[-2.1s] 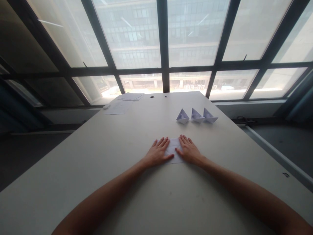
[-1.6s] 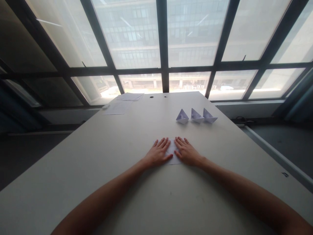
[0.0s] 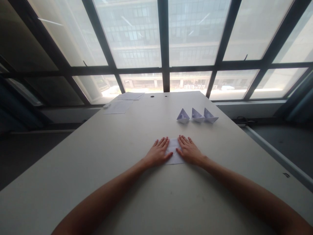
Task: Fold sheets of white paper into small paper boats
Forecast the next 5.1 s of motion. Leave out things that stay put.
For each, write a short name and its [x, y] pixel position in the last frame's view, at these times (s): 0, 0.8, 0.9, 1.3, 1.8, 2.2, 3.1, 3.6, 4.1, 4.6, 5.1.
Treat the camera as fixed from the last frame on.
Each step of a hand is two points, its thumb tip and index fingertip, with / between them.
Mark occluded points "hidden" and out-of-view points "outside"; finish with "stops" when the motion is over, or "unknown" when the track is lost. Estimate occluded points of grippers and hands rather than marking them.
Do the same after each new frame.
right hand: [176, 149]/[177, 139] [173, 154]/[173, 140] [173, 154]/[173, 140] [175, 151]/[176, 139] [178, 146]/[182, 136] [187, 143]/[186, 135] [184, 142]/[182, 133] [182, 143]/[179, 132] [175, 154]/[171, 153] [176, 152]/[172, 141] [174, 155]/[170, 143]

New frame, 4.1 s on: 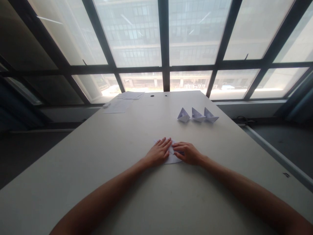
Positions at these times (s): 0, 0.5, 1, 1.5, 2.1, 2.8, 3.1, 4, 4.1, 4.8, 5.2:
left hand: [169, 152]/[172, 142] [173, 153]/[173, 141] [171, 152]/[171, 140] [167, 151]/[172, 140] [168, 150]/[171, 141] [171, 154]/[174, 143] [171, 153]/[174, 142] [162, 143]/[161, 136] [162, 143]/[161, 136] [168, 148]/[173, 141] [173, 154]/[175, 144]
right hand: [175, 153]/[171, 152] [176, 152]/[171, 141] [173, 155]/[169, 143] [174, 156]/[172, 154] [178, 145]/[174, 142] [177, 152]/[173, 151] [177, 151]/[171, 146] [177, 151]/[170, 146] [178, 150]/[171, 145] [179, 149]/[172, 144] [179, 148]/[173, 142]

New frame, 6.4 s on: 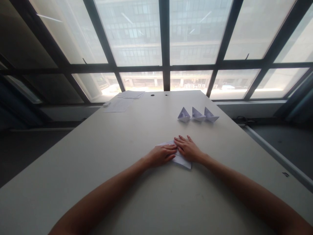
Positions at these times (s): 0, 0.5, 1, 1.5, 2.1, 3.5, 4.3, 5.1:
folded white paper sheet: [175, 153] [171, 153] [170, 153] [169, 153] [167, 149] [168, 141] [169, 140] [172, 140]
left hand: [175, 156]/[180, 153] [171, 151]/[172, 142] [173, 152]/[168, 138] [173, 153]/[178, 150] [173, 153]/[176, 148] [168, 148]/[173, 147] [171, 152]/[175, 147] [174, 155]/[176, 143]
right hand: [178, 148]/[173, 141] [178, 148]/[176, 145] [177, 149]/[177, 146] [177, 149]/[174, 147] [177, 149]/[175, 150] [177, 151]/[171, 148] [178, 145]/[179, 136] [176, 150]/[172, 142]

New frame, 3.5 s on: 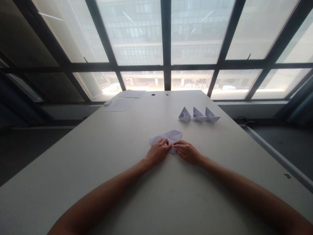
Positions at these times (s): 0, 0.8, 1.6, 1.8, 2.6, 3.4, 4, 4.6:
left hand: [169, 148]/[173, 147] [172, 152]/[175, 147] [174, 155]/[176, 143] [173, 151]/[172, 140] [165, 142]/[162, 134] [166, 145]/[172, 144] [172, 152]/[176, 143] [173, 152]/[172, 140]
right hand: [177, 151]/[171, 148] [179, 145]/[180, 136] [177, 150]/[173, 142] [177, 150]/[173, 144] [178, 151]/[176, 150] [178, 151]/[172, 149] [177, 151]/[172, 143] [178, 146]/[179, 137]

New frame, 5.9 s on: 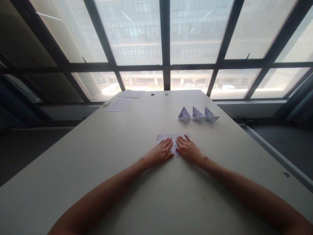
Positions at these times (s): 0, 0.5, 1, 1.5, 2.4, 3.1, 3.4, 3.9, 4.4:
folded white paper sheet: [174, 143] [174, 142] [174, 143] [174, 143] [174, 143] [174, 145] [174, 146] [174, 136] [173, 138]
left hand: [174, 155]/[174, 142] [174, 154]/[175, 142] [171, 149]/[168, 138] [165, 143]/[165, 136] [166, 144]/[166, 139] [167, 145]/[168, 138] [167, 145]/[168, 140] [163, 138]/[167, 137] [166, 145]/[168, 139]
right hand: [176, 149]/[175, 140] [175, 149]/[174, 139] [180, 143]/[181, 136] [183, 142]/[181, 136] [183, 142]/[182, 138] [182, 143]/[179, 137] [182, 143]/[181, 140] [185, 138]/[181, 138] [185, 144]/[178, 140]

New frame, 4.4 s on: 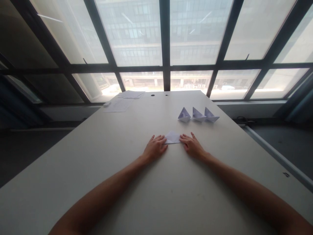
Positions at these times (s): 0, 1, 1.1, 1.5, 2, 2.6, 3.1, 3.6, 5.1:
folded white paper sheet: [173, 138] [172, 138] [172, 138] [173, 138] [172, 138] [172, 140] [171, 142] [173, 142] [174, 146]
left hand: [166, 145]/[168, 139] [174, 155]/[174, 140] [174, 155]/[174, 140] [171, 151]/[168, 138] [167, 147]/[161, 136] [171, 150]/[170, 139] [171, 150]/[170, 139] [167, 145]/[171, 139] [165, 148]/[175, 142]
right hand: [185, 144]/[178, 141] [174, 153]/[171, 140] [174, 151]/[172, 139] [177, 147]/[179, 136] [180, 144]/[183, 135] [178, 147]/[175, 138] [177, 149]/[174, 142] [177, 148]/[175, 142] [183, 143]/[176, 142]

